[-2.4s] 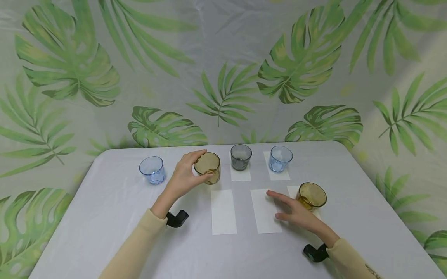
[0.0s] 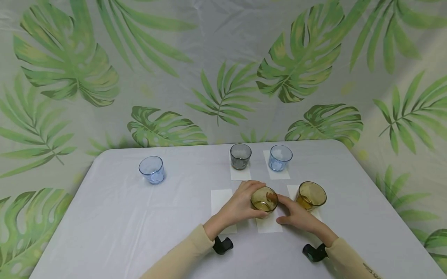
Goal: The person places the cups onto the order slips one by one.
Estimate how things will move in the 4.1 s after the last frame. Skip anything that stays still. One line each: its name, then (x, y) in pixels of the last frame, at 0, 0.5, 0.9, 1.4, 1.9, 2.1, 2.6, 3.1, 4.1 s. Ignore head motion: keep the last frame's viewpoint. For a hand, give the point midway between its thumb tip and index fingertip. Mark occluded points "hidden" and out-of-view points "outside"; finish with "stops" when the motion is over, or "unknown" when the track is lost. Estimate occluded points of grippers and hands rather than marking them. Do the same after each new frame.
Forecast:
left hand: (269, 198) (275, 201) (275, 202) (275, 201) (259, 192) (250, 188) (220, 173) (186, 167) (152, 167)
right hand: (275, 206) (274, 206) (276, 205) (275, 205) (277, 202) (278, 200) (280, 195) (276, 192) (254, 191)

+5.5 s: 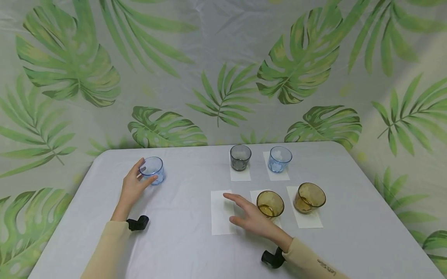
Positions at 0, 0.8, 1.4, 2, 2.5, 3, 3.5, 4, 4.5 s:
blue glass cup: (152, 170) (165, 174) (178, 176) (197, 184) (206, 188) (215, 194) (221, 201) (223, 204) (223, 205)
left hand: (154, 166) (166, 169) (180, 172) (199, 181) (208, 184) (218, 190) (223, 197) (225, 200) (225, 201)

